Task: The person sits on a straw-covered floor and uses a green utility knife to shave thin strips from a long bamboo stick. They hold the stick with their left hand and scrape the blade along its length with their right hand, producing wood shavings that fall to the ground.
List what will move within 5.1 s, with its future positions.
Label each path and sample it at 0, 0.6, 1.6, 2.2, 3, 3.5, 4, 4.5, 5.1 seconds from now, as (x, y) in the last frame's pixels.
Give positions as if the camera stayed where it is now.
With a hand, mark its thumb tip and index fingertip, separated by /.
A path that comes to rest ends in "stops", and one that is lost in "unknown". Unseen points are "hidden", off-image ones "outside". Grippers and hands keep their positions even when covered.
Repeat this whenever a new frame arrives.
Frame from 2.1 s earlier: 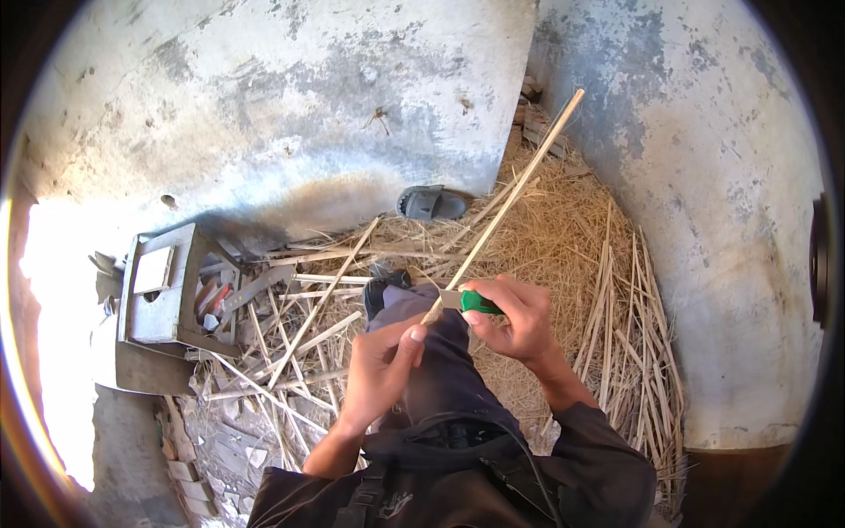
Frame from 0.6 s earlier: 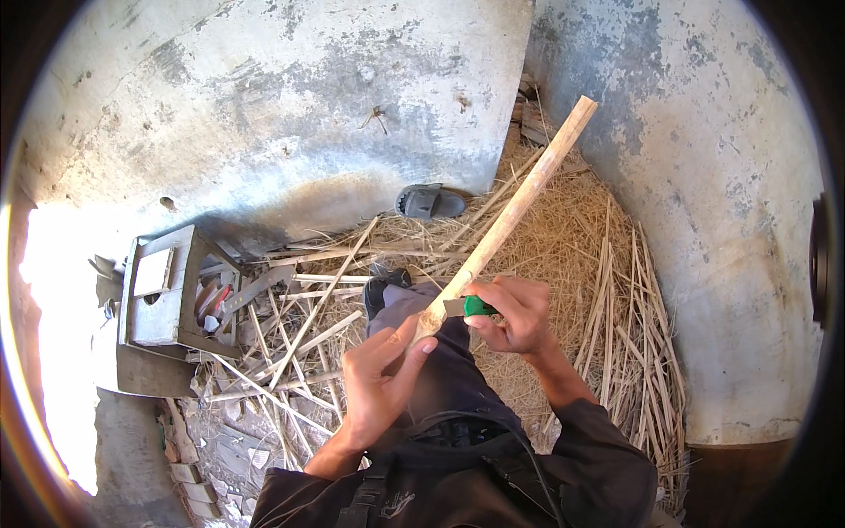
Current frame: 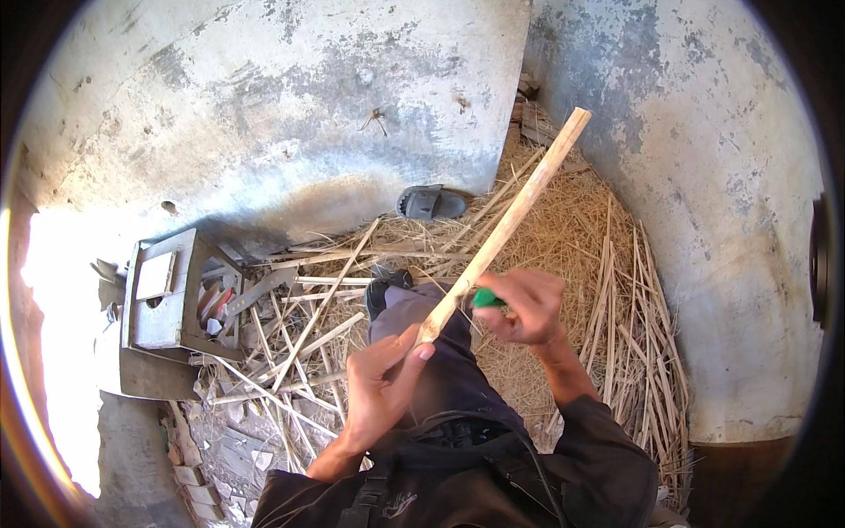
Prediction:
long flat bamboo stick: (499, 235) (475, 268) (476, 228) (473, 228) (460, 258) (477, 238) (497, 240) (483, 249) (462, 277)
green utility knife: (485, 298) (552, 228) (463, 305) (464, 301) (501, 255) (505, 265) (502, 272) (497, 274) (538, 231)
left hand: (427, 349)/(419, 328) (409, 367)/(404, 351) (407, 338)/(425, 335) (408, 337)/(418, 327) (402, 355)/(411, 349) (422, 334)/(414, 307) (437, 317)/(445, 297) (427, 337)/(432, 321) (404, 356)/(410, 342)
right hand: (477, 300)/(484, 272) (542, 219)/(543, 205) (450, 315)/(455, 291) (452, 312)/(459, 284) (488, 261)/(494, 242) (494, 274)/(490, 260) (489, 279)/(493, 255) (484, 283)/(493, 255) (523, 231)/(532, 215)

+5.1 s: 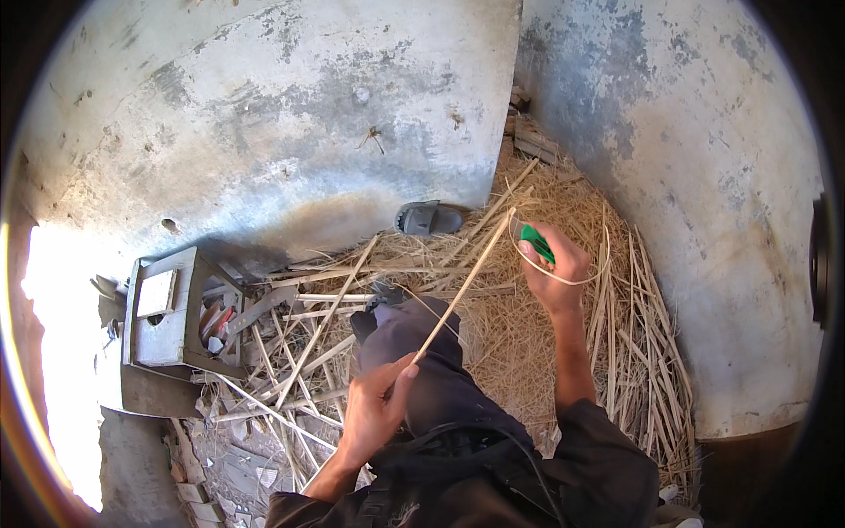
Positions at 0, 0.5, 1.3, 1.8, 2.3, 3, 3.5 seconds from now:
long flat bamboo stick: (463, 288) (454, 279) (490, 252) (495, 253) (483, 255) (466, 278) (458, 277)
green utility knife: (535, 240) (526, 249) (470, 319) (472, 318) (484, 299) (518, 247) (513, 253)
left hand: (410, 366)/(415, 353) (407, 362)/(407, 340) (437, 340)/(430, 325) (439, 344)/(436, 331) (427, 353)/(427, 345) (418, 369)/(420, 361) (413, 363)/(406, 353)
right hand: (521, 241)/(529, 225) (533, 226)/(503, 239) (455, 328)/(460, 305) (460, 326)/(467, 299) (476, 304)/(483, 280) (511, 245)/(517, 228) (509, 260)/(492, 252)

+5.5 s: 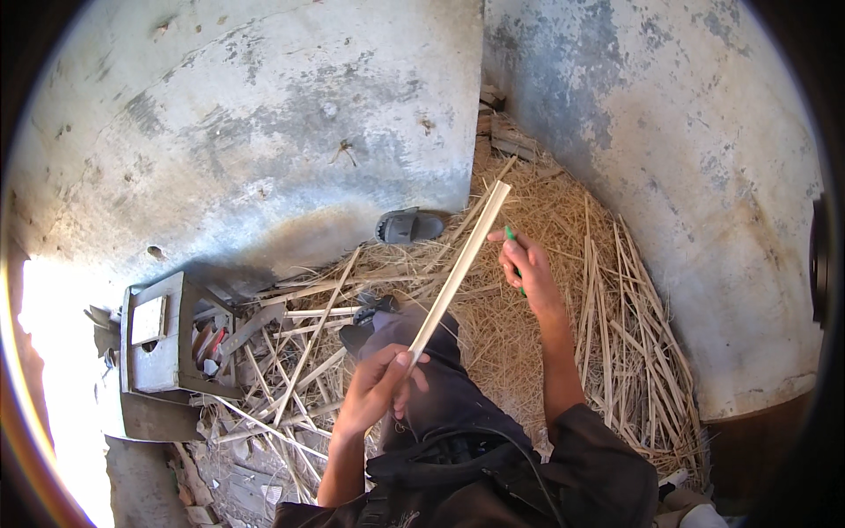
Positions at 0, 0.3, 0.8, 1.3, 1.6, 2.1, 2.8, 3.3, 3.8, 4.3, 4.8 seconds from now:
long flat bamboo stick: (458, 273) (472, 270) (481, 268) (464, 244) (476, 239) (473, 245) (454, 282) (429, 292) (464, 265) stops
green utility knife: (512, 246) (523, 248) (535, 239) (487, 288) (457, 319) (461, 313) (518, 242) (558, 210) (489, 276) (494, 278) (468, 312)
left hand: (403, 355)/(423, 360) (415, 353)/(434, 360) (418, 356)/(429, 350) (410, 352)/(408, 331) (420, 356)/(410, 328) (418, 358)/(409, 334) (406, 383)/(398, 364) (386, 391)/(396, 384) (402, 363)/(421, 358) (417, 351)/(430, 338) (420, 342)/(423, 319)
right hand: (503, 247)/(487, 243) (498, 251)/(480, 248) (504, 241)/(493, 230) (478, 299)/(469, 276) (443, 328)/(444, 303) (450, 319)/(449, 295) (501, 243)/(503, 226) (554, 215)/(541, 207) (465, 282)/(456, 268) (462, 285)/(449, 278) (455, 319)/(459, 300)

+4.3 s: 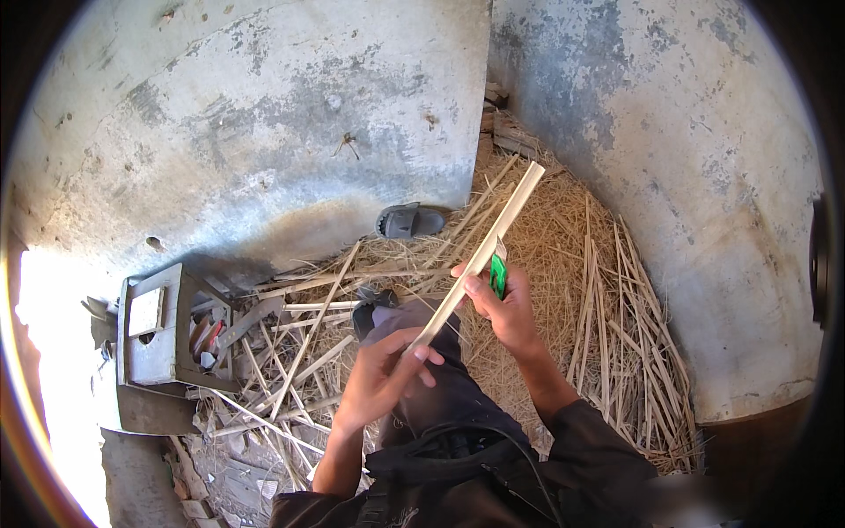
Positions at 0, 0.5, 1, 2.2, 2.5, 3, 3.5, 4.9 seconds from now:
long flat bamboo stick: (477, 263) (473, 259) (460, 284) (434, 287) (452, 274) (469, 276) (466, 282) (441, 272)
green utility knife: (499, 273) (471, 307) (465, 315) (530, 251) (463, 320) (461, 321) (462, 315) (515, 254)
left hand: (420, 345)/(433, 333) (423, 336)/(426, 314) (425, 336)/(423, 316) (402, 360)/(395, 338) (415, 356)/(408, 329) (420, 359)/(416, 335) (420, 362)/(414, 345) (394, 349)/(415, 348)
right hand: (467, 280)/(453, 273) (459, 315)/(463, 295) (449, 324)/(455, 299) (520, 253)/(516, 240) (450, 327)/(455, 307) (447, 325)/(456, 307) (453, 318)/(461, 299) (502, 252)/(481, 234)

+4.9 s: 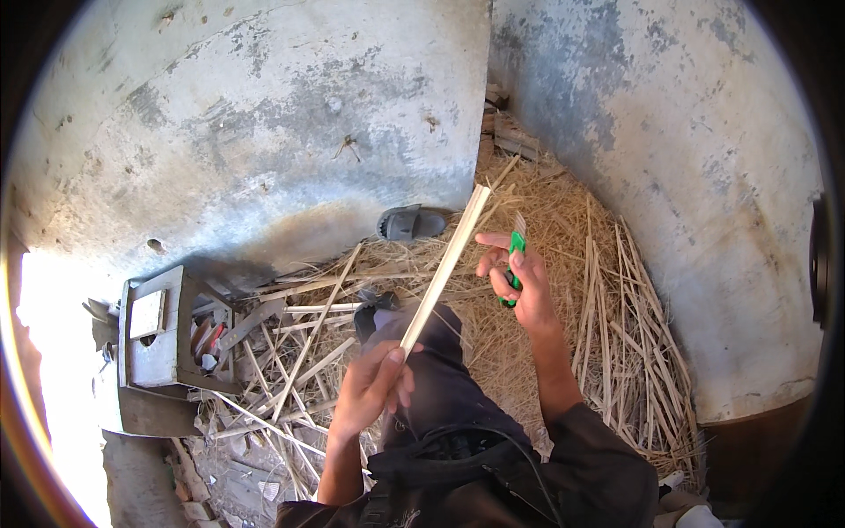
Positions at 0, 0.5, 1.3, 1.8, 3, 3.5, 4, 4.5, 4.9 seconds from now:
long flat bamboo stick: (442, 275) (477, 282) (474, 266) (468, 275) (484, 292) (484, 289) (474, 297) (469, 299) (458, 316)
green utility knife: (516, 256) (516, 268) (476, 312) (475, 315) (536, 253) (563, 233) (534, 228) (521, 229) (529, 254)
left hand: (396, 352)/(417, 351) (423, 344)/(442, 336) (426, 345)/(430, 323) (427, 358)/(435, 339) (434, 358)/(451, 349) (432, 370)/(438, 347) (434, 376)/(440, 358) (435, 380)/(440, 358) (439, 363)/(439, 328)
right hand: (504, 255)/(483, 236) (482, 279)/(471, 255) (465, 321)/(463, 293) (464, 320)/(464, 293) (526, 246)/(498, 247) (544, 221)/(527, 227) (518, 218)/(510, 219) (505, 219)/(500, 220) (496, 247)/(488, 244)

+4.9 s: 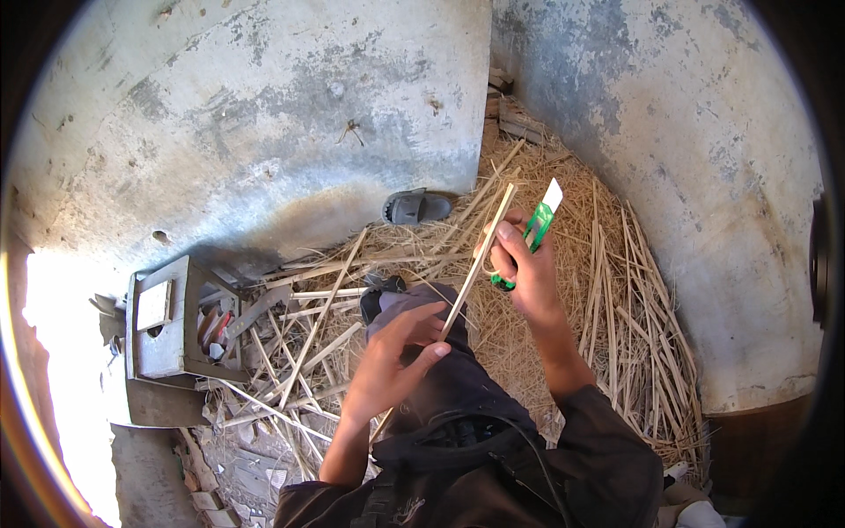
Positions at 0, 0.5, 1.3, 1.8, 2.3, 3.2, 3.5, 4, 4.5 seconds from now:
long flat bamboo stick: (462, 296) (444, 288) (455, 288) (445, 289) (439, 292) (442, 307) (442, 310) stops
green utility knife: (533, 234) (501, 268) (494, 280) (485, 276) (494, 262) (476, 293) (474, 297) (478, 294) (476, 289)
left hand: (443, 344)/(443, 308) (432, 319)/(443, 296) (435, 328)/(431, 298) (426, 329)/(424, 302) (421, 335)/(423, 311) (430, 343)/(423, 322) (430, 341)/(430, 326) (430, 340)/(438, 333) (424, 344)/(433, 340)
right hand: (499, 226)/(492, 223) (489, 277)/(485, 255) (479, 288)/(484, 259) (474, 281)/(481, 254) (494, 255)/(496, 237) (461, 302)/(467, 278) (461, 305)/(466, 281) (466, 300)/(473, 273) (466, 295)/(473, 271)

